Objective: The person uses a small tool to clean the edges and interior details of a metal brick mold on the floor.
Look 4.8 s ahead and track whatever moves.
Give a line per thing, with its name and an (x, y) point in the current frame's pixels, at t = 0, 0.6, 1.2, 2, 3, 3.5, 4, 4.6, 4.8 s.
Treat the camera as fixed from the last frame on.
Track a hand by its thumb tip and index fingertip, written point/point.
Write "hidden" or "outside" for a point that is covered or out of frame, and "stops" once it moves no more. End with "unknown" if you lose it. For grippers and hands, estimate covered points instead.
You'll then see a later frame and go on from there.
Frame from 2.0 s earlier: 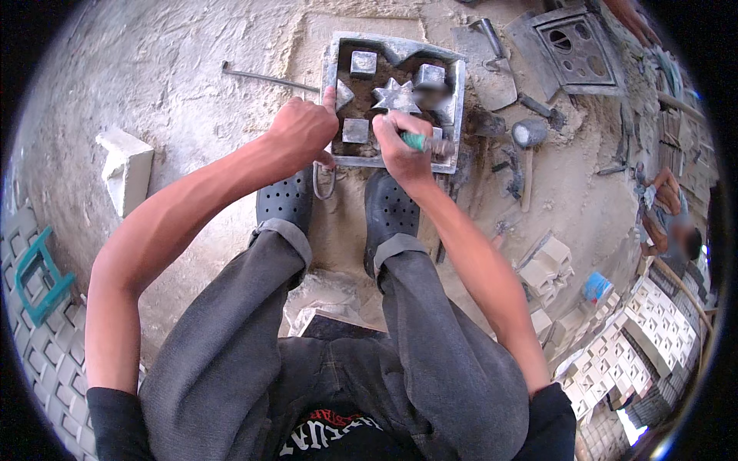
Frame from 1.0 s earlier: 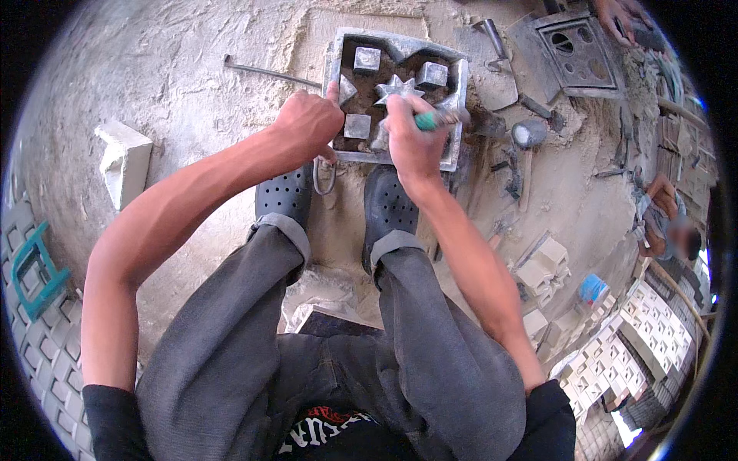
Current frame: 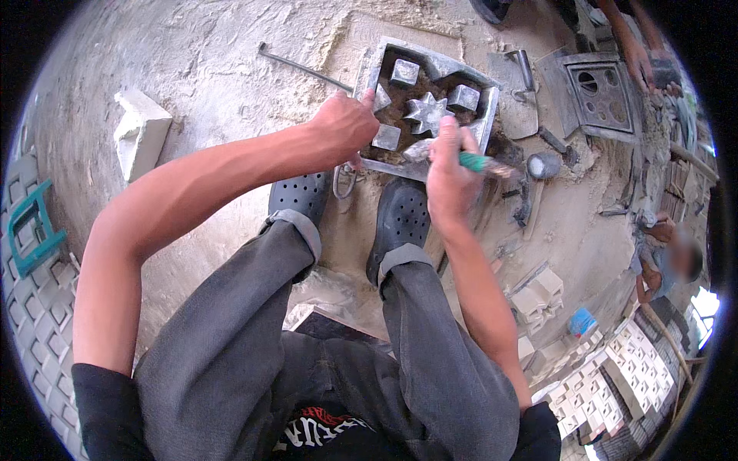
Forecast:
green-handled metal tamping hammer: (467, 160) (472, 175) (473, 139) (478, 167) (500, 162) (475, 182) (479, 154) (461, 161) (492, 183)
left hand: (355, 167)/(354, 119) (360, 168)/(361, 130) (358, 172)/(370, 97) (355, 167)/(352, 124) (348, 165)/(360, 89) (353, 164)/(364, 93) (353, 162)/(361, 92) (356, 159)/(368, 88) (343, 145)/(366, 88)
right hand: (437, 121)/(431, 146) (440, 153)/(441, 172) (455, 116)/(459, 143) (464, 126)/(460, 152) (477, 126)/(465, 148) (466, 142)/(455, 165) (465, 128)/(458, 155) (449, 130)/(445, 155) (462, 139)/(460, 171)

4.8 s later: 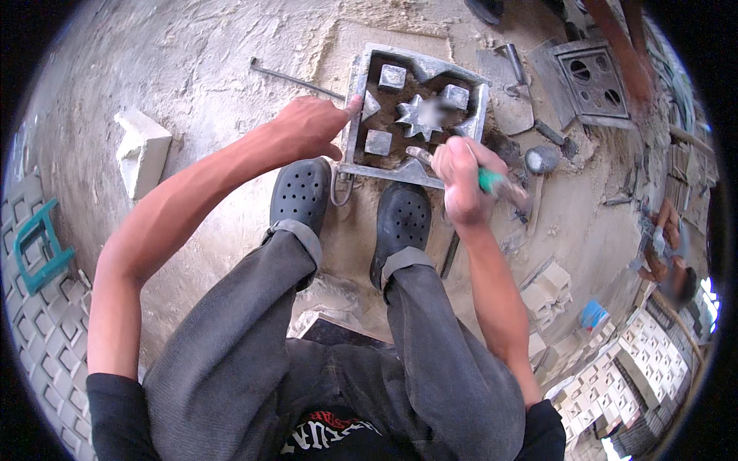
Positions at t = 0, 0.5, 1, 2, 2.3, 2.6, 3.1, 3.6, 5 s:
green-handled metal tamping hammer: (482, 180) (427, 169) (411, 172) (369, 177) (355, 186) (386, 151) (427, 148) (463, 149) (358, 130)
left hand: (337, 153)/(355, 95) (349, 120)/(350, 99) (341, 129)/(362, 96) (325, 129)/(360, 97) (324, 133)/(358, 98) (325, 132)/(357, 100) (336, 128)/(366, 98) (352, 119)/(363, 93) (361, 82)/(354, 132)
right hand: (449, 139)/(450, 171) (382, 148)/(398, 170) (372, 157)/(383, 169) (342, 186)/(343, 178) (331, 188)/(334, 184) (363, 144)/(371, 155) (400, 134)/(395, 152) (425, 115)/(418, 144) (464, 124)/(465, 131)

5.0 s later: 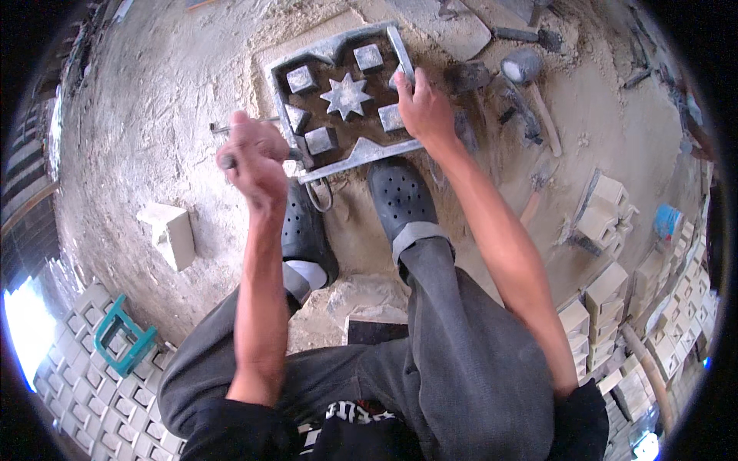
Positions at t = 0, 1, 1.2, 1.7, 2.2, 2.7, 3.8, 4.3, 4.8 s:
green-handled metal tamping hammer: (256, 158) (267, 164) (254, 166) (239, 146) (247, 129) (259, 126) (273, 128) (259, 136) (264, 118)
left hand: (231, 123)/(256, 160) (242, 138)/(277, 156) (225, 137)/(259, 168) (224, 116)/(242, 159) (229, 89)/(256, 131) (247, 91)/(263, 133) (260, 99)/(279, 132) (243, 107)/(270, 138) (254, 90)/(273, 122)

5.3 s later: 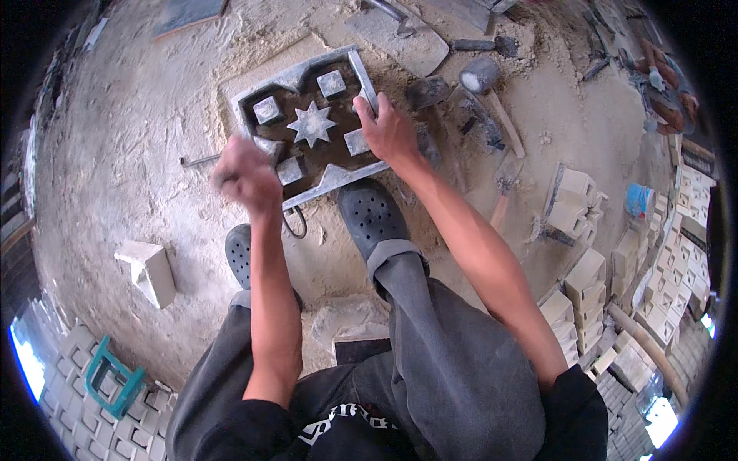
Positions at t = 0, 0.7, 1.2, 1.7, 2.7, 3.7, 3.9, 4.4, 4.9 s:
green-handled metal tamping hammer: (246, 167) (253, 153) (267, 160) (268, 156) (266, 149) (280, 159) (284, 171) (286, 152) (302, 174)
left hand: (235, 134)/(257, 163) (250, 129)/(255, 163) (270, 141)/(263, 171) (275, 138)/(272, 167) (272, 123)/(277, 154) (283, 132)/(279, 167) (290, 144)/(292, 175) (293, 120)/(300, 151) (287, 143)/(306, 170)

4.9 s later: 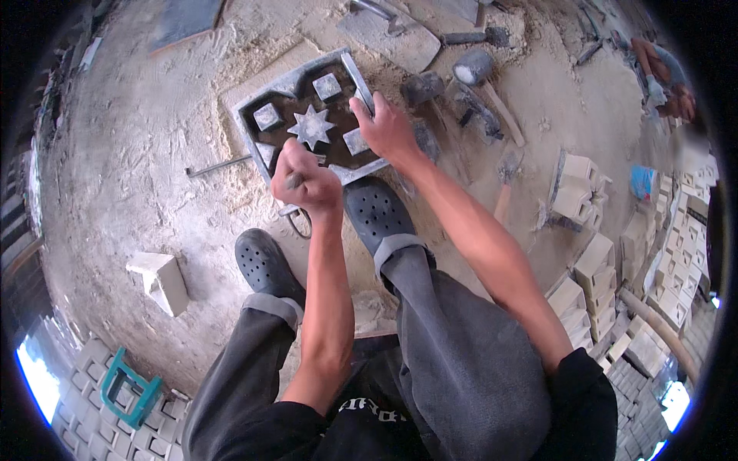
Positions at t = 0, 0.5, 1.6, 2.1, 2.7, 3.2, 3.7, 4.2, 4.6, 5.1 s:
green-handled metal tamping hammer: (303, 175) (306, 195) (322, 186) (299, 167) (329, 153) (344, 140) (209, 148) (242, 131) (243, 138) (253, 132)
left hand: (287, 146)/(307, 172) (292, 182)/(311, 209) (332, 173)/(328, 191) (306, 139)/(303, 171) (346, 127)/(338, 153) (367, 119)/(361, 140) (163, 116)/(201, 143) (225, 93)/(248, 123) (231, 109)/(249, 130) (244, 98)/(255, 127)

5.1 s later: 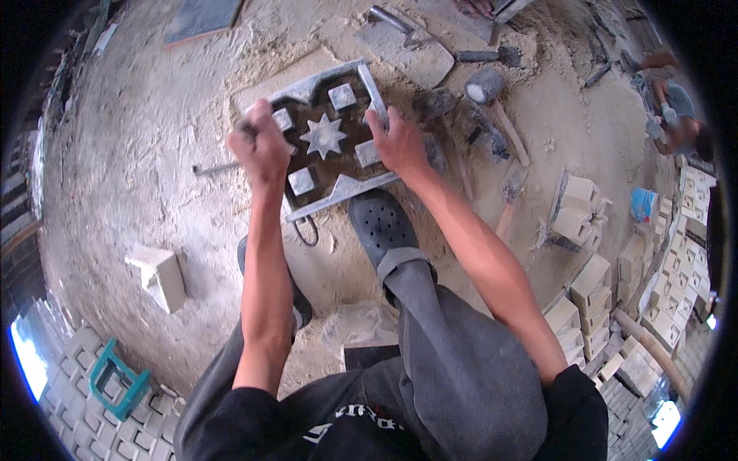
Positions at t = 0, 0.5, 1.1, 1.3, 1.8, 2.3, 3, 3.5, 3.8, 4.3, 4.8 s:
green-handled metal tamping hammer: (265, 138) (259, 140) (257, 125) (254, 126) (268, 141) (267, 144) (273, 150) (278, 137) (257, 146) (253, 163) (274, 168)
left hand: (258, 104)/(267, 134) (236, 106)/(260, 133) (239, 93)/(254, 125) (250, 100)/(252, 133) (256, 111)/(266, 144) (253, 113)/(264, 146) (276, 117)/(275, 150) (279, 99)/(282, 131) (233, 103)/(245, 150) (231, 132)/(258, 162) (238, 144)/(277, 162)

